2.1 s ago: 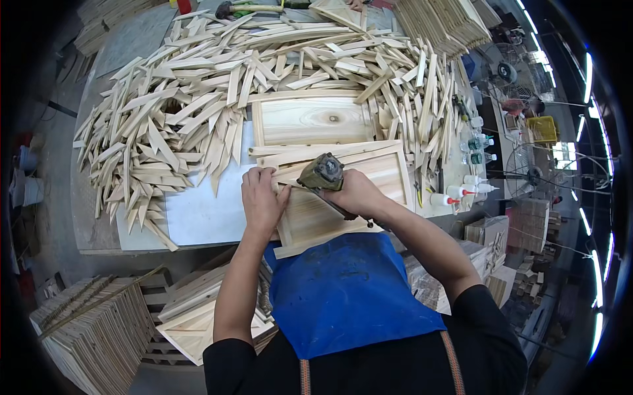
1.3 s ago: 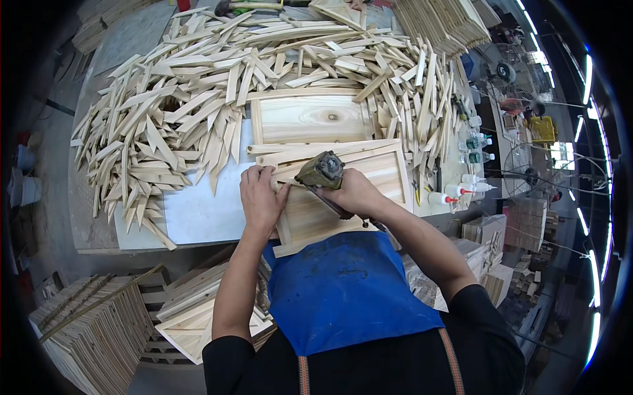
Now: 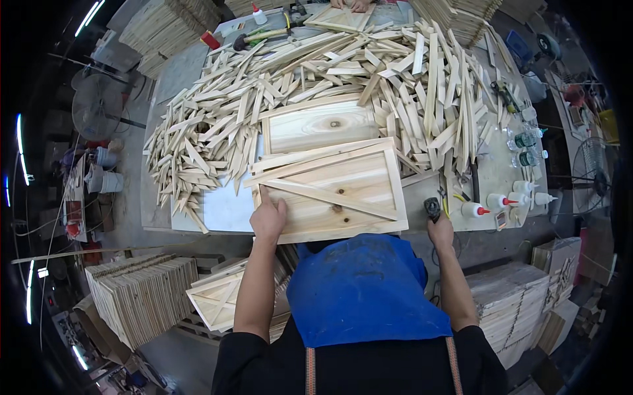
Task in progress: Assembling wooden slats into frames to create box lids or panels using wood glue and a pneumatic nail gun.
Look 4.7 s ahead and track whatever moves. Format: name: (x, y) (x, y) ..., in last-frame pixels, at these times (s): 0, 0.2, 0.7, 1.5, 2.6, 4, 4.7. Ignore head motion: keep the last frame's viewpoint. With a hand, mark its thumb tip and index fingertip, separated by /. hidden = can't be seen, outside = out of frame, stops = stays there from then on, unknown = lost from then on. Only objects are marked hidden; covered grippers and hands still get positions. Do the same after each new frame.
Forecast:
pneumatic nail gun: (433, 209) (429, 205) (419, 198) (426, 205) stops
short angle-cut wooden slat: (418, 178) (418, 178) (418, 178) (418, 178) (396, 153) (365, 169) (375, 173)
left hand: (281, 202)/(260, 187) (277, 200)/(258, 185) (512, 273)/(500, 265) (565, 295)/(561, 257) (389, 229)/(384, 228) (343, 185)/(342, 176) (349, 186)/(353, 173)
right hand: (430, 218)/(438, 216) (425, 216)/(433, 208) (406, 217)/(415, 199) (454, 159)/(448, 158) (394, 163)/(395, 155) (452, 218)/(444, 218) (470, 212)/(459, 203)

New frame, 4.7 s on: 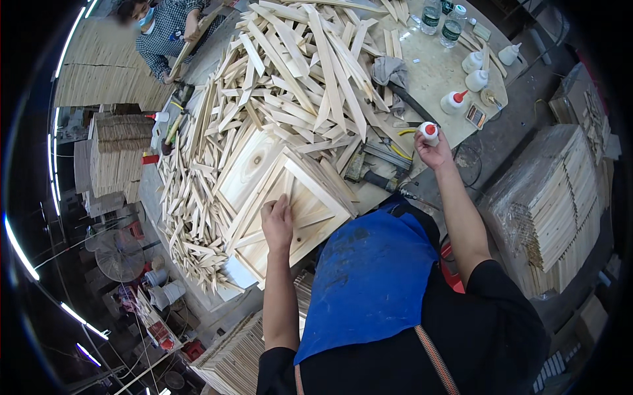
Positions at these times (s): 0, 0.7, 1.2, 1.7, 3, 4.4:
white glue bottle with red nozzle: (428, 133) (397, 162) (361, 171) (291, 205) (268, 257) (344, 146)
short angle-cut wooden slat: (288, 190) (245, 212) (211, 244) (222, 235) (196, 278) (218, 282)
left hand: (287, 207)/(283, 196) (291, 197)/(287, 186) (296, 202)/(289, 187) (291, 201)/(280, 186) (260, 202)/(277, 201) (273, 213)/(284, 207)
right hand: (437, 127)/(419, 128) (413, 149)/(397, 158) (380, 157)/(370, 159) (309, 207)/(316, 173) (289, 259)/(287, 226) (342, 144)/(357, 124)

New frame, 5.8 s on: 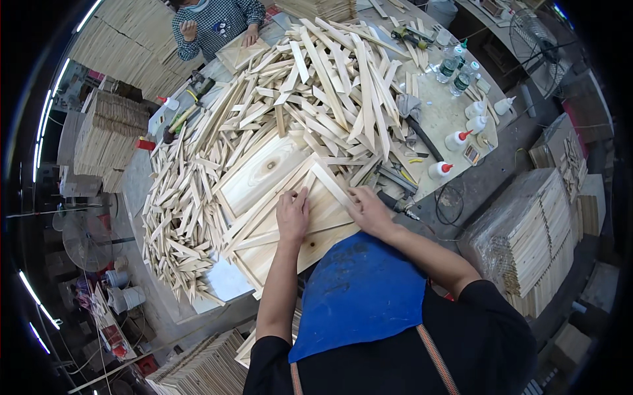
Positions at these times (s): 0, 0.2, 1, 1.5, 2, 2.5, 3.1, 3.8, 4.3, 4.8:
pneumatic nail gun: (385, 188) (385, 188) (385, 188) (381, 184) (376, 179) (328, 171) (296, 219) (332, 193) (374, 185) hidden
left hand: (306, 200)/(305, 189) (310, 200)/(308, 188) (321, 204)/(308, 186) (301, 238)/(288, 221) (300, 237)/(290, 221) (303, 235)/(292, 220) (302, 232)/(292, 219) (304, 233)/(293, 219) (279, 251)/(268, 240) (222, 295)/(219, 297)
right hand: (350, 202)/(352, 194) (335, 217)/(332, 212) (345, 215)/(339, 215) (386, 206)/(387, 183) (380, 185)/(384, 177) (336, 178)/(344, 168) (315, 225)/(323, 215) (349, 198)/(353, 185) (385, 193)/(393, 175) (393, 201)/(394, 187)

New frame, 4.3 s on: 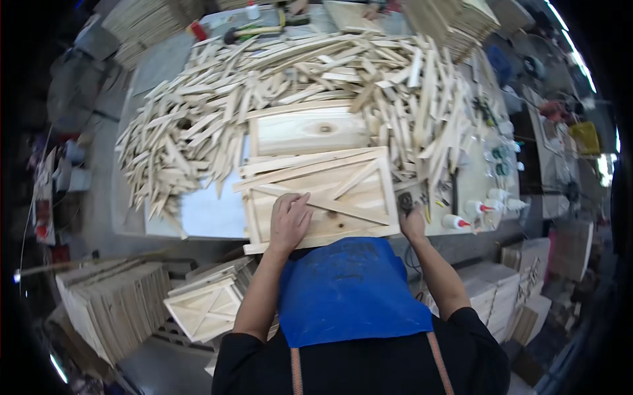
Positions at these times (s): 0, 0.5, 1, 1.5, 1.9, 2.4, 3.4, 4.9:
white glue bottle with red nozzle: (453, 221) (453, 221) (453, 221) (453, 221) (453, 221) (453, 221) (451, 225) (400, 203)
short angle-cut wooden slat: hidden hidden hidden hidden (192, 219) (198, 224) (310, 208) (304, 216)
left hand: (305, 212)/(302, 195) (190, 222)/(184, 222) (190, 221)/(182, 223) (191, 216)/(183, 219) (177, 191)/(185, 194) (192, 211)/(200, 210) (311, 220)/(304, 199) (303, 220)/(301, 208)
right hand: (403, 215)/(416, 204) (408, 224)/(414, 214) (413, 243)/(420, 234) (409, 247)/(415, 242) (407, 249)/(412, 246) (399, 262)/(404, 258) (452, 225)/(442, 217) (418, 195)/(399, 188)

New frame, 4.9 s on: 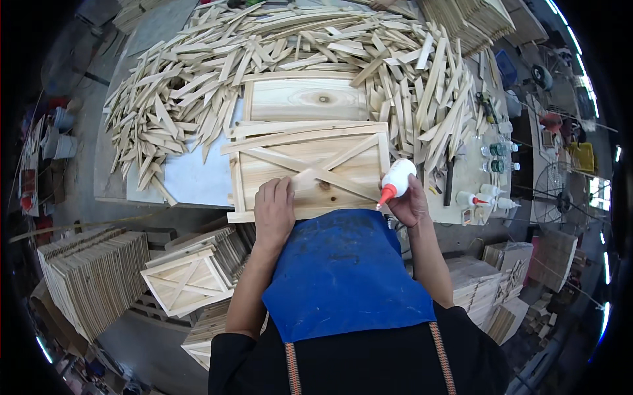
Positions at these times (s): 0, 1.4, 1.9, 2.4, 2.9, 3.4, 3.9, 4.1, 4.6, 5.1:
white glue bottle with red nozzle: (398, 180) (375, 200) (381, 186) (422, 148) (419, 173) (398, 215) (445, 208) stops
short angle-cut wooden slat: (292, 187) (310, 178) (312, 177) (316, 185) (318, 186) (313, 180) (234, 190) (225, 193) (267, 191) (289, 187)
left hand: (291, 191)/(289, 178) (301, 166)/(315, 153) (304, 165)/(318, 150) (309, 174)/(324, 161) (313, 174)/(327, 161) (307, 170)/(320, 160) (224, 174)/(237, 167) (224, 177)/(227, 165) (266, 198)/(272, 183) (290, 194)/(296, 175)
right hand: (414, 174)/(394, 167) (348, 206)/(369, 170) (352, 190)/(375, 161) (386, 146)/(407, 132) (375, 169)/(399, 149) (360, 209)/(377, 182) (438, 201)/(430, 196) (437, 207)/(432, 201) (430, 212)/(425, 206) (376, 172)/(376, 167)

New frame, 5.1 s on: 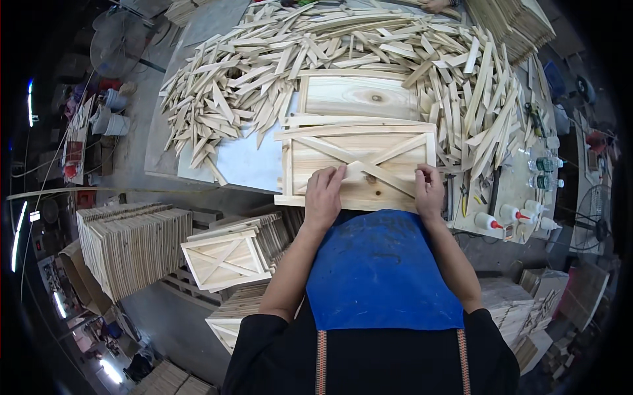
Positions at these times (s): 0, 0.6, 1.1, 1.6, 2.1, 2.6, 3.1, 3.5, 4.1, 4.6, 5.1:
left hand: (336, 184)/(344, 166) (334, 186)/(341, 168) (331, 188)/(338, 172) (330, 189)/(338, 172) (333, 187)/(338, 171) (337, 188)/(339, 171) (302, 211)/(297, 189) (298, 207)/(297, 193) (312, 202)/(306, 182) (330, 189)/(325, 178) (330, 188)/(323, 178)
right hand: (422, 172)/(422, 168) (415, 176)/(415, 172) (412, 176)/(412, 173) (410, 177)/(411, 174) (384, 179)/(386, 171) (364, 175)/(362, 167) (367, 173)/(364, 166) (366, 173)/(365, 166) (373, 176)/(372, 164) (431, 208)/(444, 196) (449, 204)/(460, 195)

